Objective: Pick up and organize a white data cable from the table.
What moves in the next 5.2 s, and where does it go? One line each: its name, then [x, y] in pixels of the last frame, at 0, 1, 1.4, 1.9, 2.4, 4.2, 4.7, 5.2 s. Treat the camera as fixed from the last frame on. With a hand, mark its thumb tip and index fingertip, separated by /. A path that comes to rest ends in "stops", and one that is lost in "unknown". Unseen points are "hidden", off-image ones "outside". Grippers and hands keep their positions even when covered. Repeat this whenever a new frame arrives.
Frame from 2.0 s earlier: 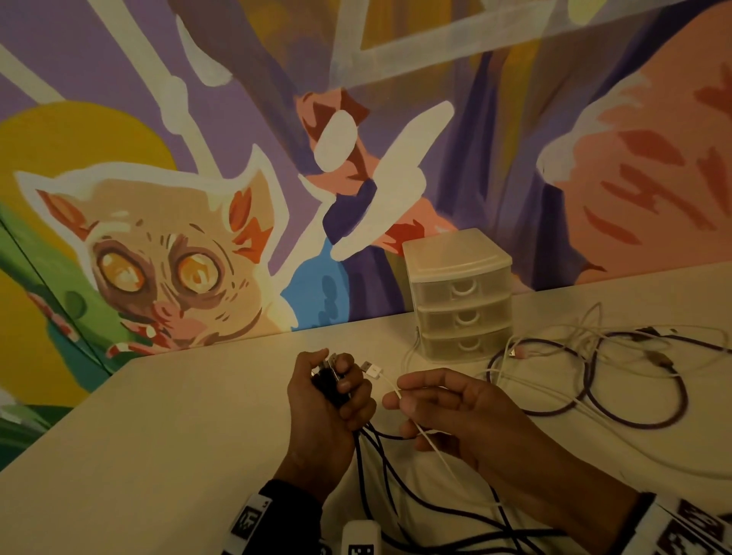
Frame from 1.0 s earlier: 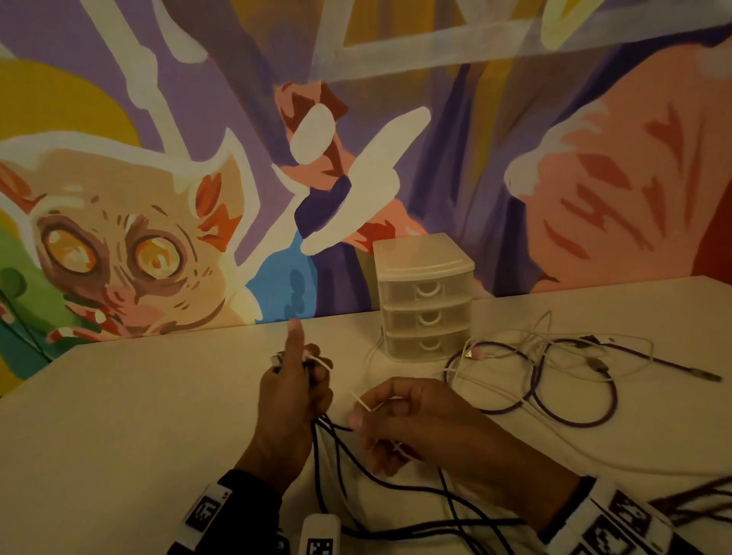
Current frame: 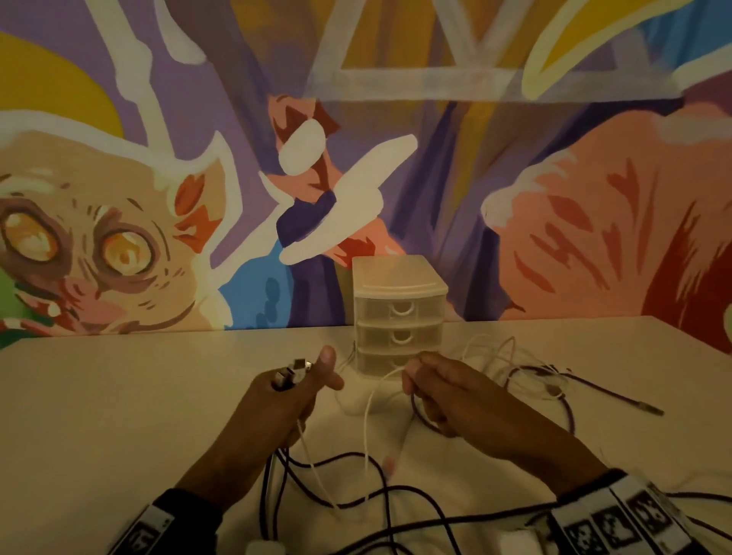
bundle of mostly black cables: [320, 481] [326, 477] [334, 472] [331, 474] [332, 474] [324, 516] [430, 523] [377, 516]
white data cable: [368, 418] [363, 416] [367, 377] [361, 372] [361, 352] [311, 365] [504, 320] [429, 517]
left hand: [327, 347]/[343, 380] [337, 360]/[340, 377] [317, 348]/[321, 379] [321, 349]/[329, 369] [315, 340]/[330, 362] [313, 396]/[283, 418] [273, 317]/[283, 343] [247, 303]/[255, 355]
right hand: [410, 361]/[404, 394] [380, 407]/[378, 403] [387, 386]/[386, 382] [416, 353]/[412, 354] [395, 371]/[399, 374] [362, 361]/[353, 372] unknown

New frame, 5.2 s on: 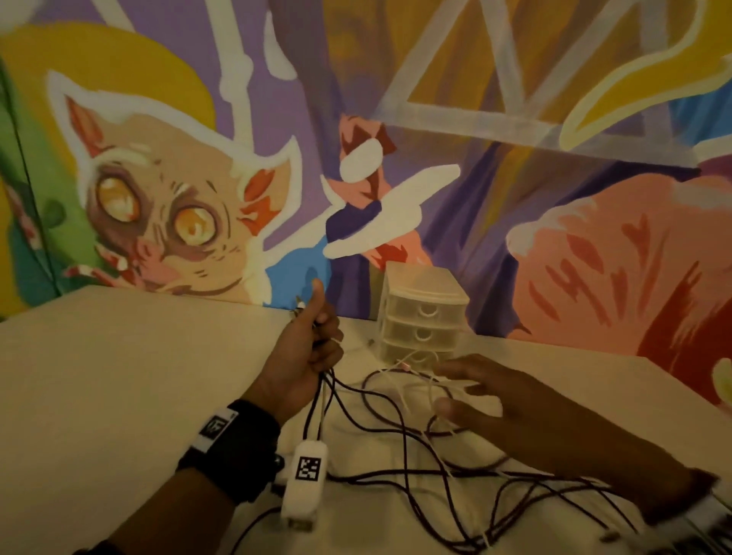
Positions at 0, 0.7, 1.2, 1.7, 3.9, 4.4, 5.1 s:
bundle of mostly black cables: [400, 458] [352, 397] [421, 376] [510, 339] [485, 489] [352, 485] [341, 451]
white data cable: [440, 463] [347, 382] [410, 368] [511, 335] [468, 474] hidden hidden
white cable with pink plug: [400, 383] [400, 383] [400, 383] [400, 383] [400, 383] [400, 383] [432, 373]
left hand: [319, 283]/[321, 323] [281, 284]/[285, 321] [273, 284]/[271, 315] [335, 286]/[327, 324] [353, 275]/[331, 322] [357, 331]/[337, 360] [350, 330]/[336, 359]
right hand: [459, 409]/[435, 372] [332, 401]/[346, 429] [565, 403]/[616, 414] outside outside [460, 362]/[465, 372] [435, 348]/[451, 356]

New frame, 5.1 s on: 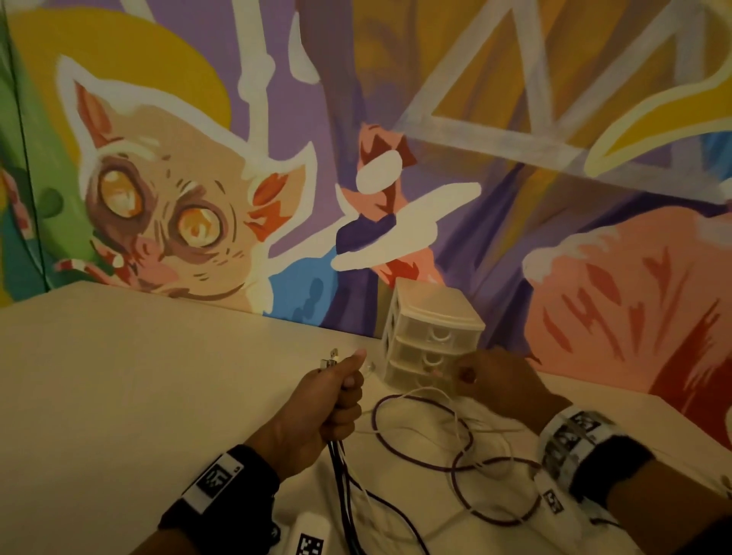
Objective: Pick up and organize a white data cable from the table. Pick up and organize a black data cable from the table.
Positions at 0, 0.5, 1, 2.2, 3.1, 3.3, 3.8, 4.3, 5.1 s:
bundle of mostly black cables: [347, 492] [348, 497] [348, 502] [345, 508] [342, 499] [351, 512] [394, 543] [402, 546] [404, 543]
white cable with pink plug: [457, 412] [573, 390] [458, 450] [468, 464] [425, 460] [427, 445] [479, 463] [524, 388] [484, 387]
left hand: [362, 353]/[346, 386] [367, 349]/[343, 386] [343, 358]/[347, 390] [348, 366]/[352, 378] [380, 356]/[386, 385] [361, 339]/[367, 368] [343, 334]/[337, 364] [381, 359]/[361, 386] [379, 351]/[374, 372]
right hand: [448, 376]/[464, 385] [548, 315]/[535, 309] [424, 441]/[410, 416] [426, 444]/[411, 422] [381, 446]/[391, 436] [394, 435]/[402, 423] [505, 409]/[523, 384] [508, 400]/[484, 408] [461, 420]/[465, 437]

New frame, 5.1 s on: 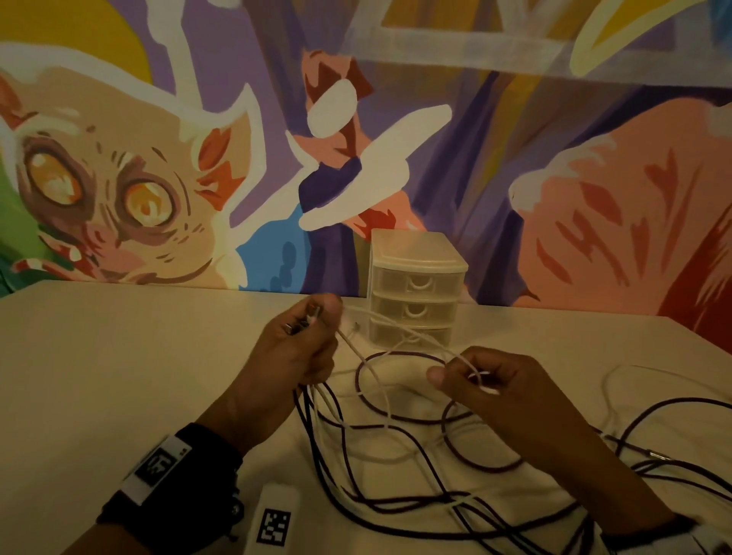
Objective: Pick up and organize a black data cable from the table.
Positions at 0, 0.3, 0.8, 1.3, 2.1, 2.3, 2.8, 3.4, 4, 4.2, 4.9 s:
bundle of mostly black cables: [377, 509] [372, 502] [377, 470] [389, 475] [303, 369] [318, 396] [363, 325] [480, 520] [495, 527] [480, 523] [345, 475]
white cable with pink plug: [406, 330] [400, 313] [399, 302] [445, 301] [310, 373] [325, 399] [383, 319] hidden hidden hidden hidden
thin white data cable: [606, 395] [606, 395] [606, 395] [606, 395] [606, 395] [606, 395] [606, 395] [606, 395] [621, 407] [661, 407] [370, 391]
left hand: [335, 308]/[334, 332] [313, 294]/[311, 326] [254, 269]/[254, 305] [275, 276]/[293, 280] [170, 226]/[195, 259] [180, 235]/[199, 260] [126, 253]/[127, 266] [286, 270]/[295, 324] [305, 272]/[310, 335] [324, 282]/[323, 338] [306, 321]/[307, 344]
right hand: [435, 370]/[443, 388] [470, 341]/[451, 354] [541, 336]/[539, 322] [707, 231]/[713, 229] [347, 386]/[350, 387] [364, 440]/[389, 428] [590, 321]/[650, 332] [716, 403]/[694, 407] outside [672, 279]/[674, 288] [377, 343]/[372, 334]

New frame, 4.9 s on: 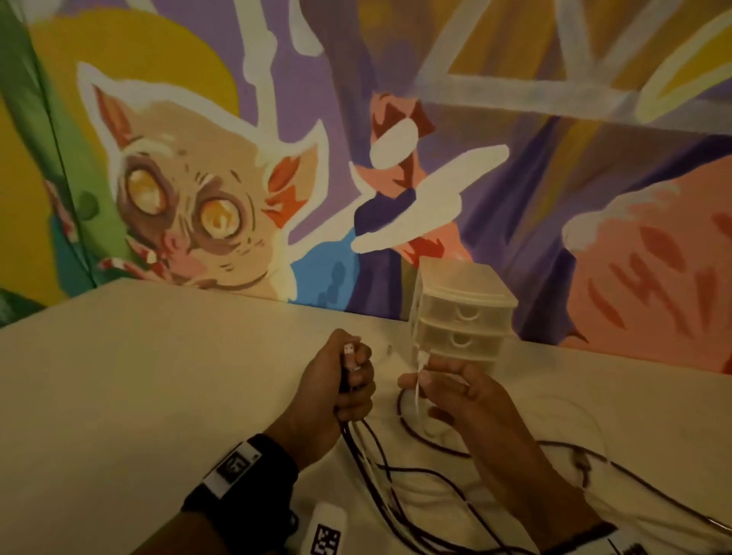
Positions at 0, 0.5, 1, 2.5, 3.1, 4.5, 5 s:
bundle of mostly black cables: [389, 498] [387, 500] [405, 497] [440, 512] [464, 506] [513, 547] [373, 454]
thin white data cable: [423, 418] [423, 435] [410, 408] [439, 329] [467, 344] [558, 476] hidden
left hand: [359, 343]/[361, 365] [371, 318]/[378, 366] [313, 301]/[329, 338] [368, 316]/[373, 344] [366, 315]/[366, 347] [395, 329]/[410, 350] [305, 272]/[337, 315]
right hand: [426, 371]/[421, 362] [397, 398]/[392, 376] [462, 433]/[460, 427] [542, 354]/[528, 357] [551, 347]/[554, 347] outside [355, 526]/[368, 449]

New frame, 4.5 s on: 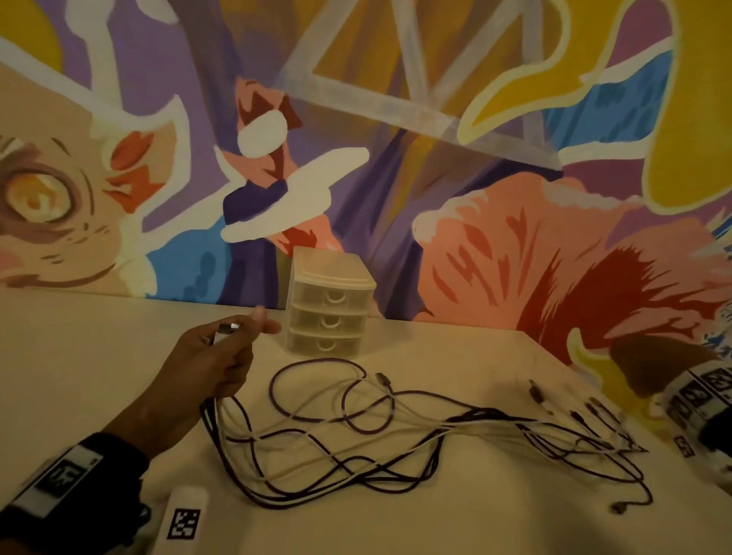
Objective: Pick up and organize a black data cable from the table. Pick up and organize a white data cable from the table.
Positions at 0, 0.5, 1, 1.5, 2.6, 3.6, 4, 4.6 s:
bundle of mostly black cables: [360, 475] [239, 428] [303, 481] [247, 485] [234, 472] [303, 484] [358, 468] [258, 453]
dark purple braided cable: [349, 410] [349, 410] [349, 410] [309, 417] [338, 360] [312, 376] [418, 346] [299, 422]
left hand: [260, 311]/[277, 330] [158, 258]/[198, 301] [178, 269]/[201, 314] [195, 287]/[232, 342] [226, 304]/[244, 342] [210, 301]/[213, 346] [189, 297]/[197, 339] [194, 281]/[212, 325]
right hand: [605, 371]/[611, 361] [222, 496]/[237, 427] [387, 484]/[378, 463] [400, 303]/[396, 314] [244, 421]/[258, 412] [378, 372]/[369, 370] [589, 238]/[572, 233] [295, 488]/[302, 370]

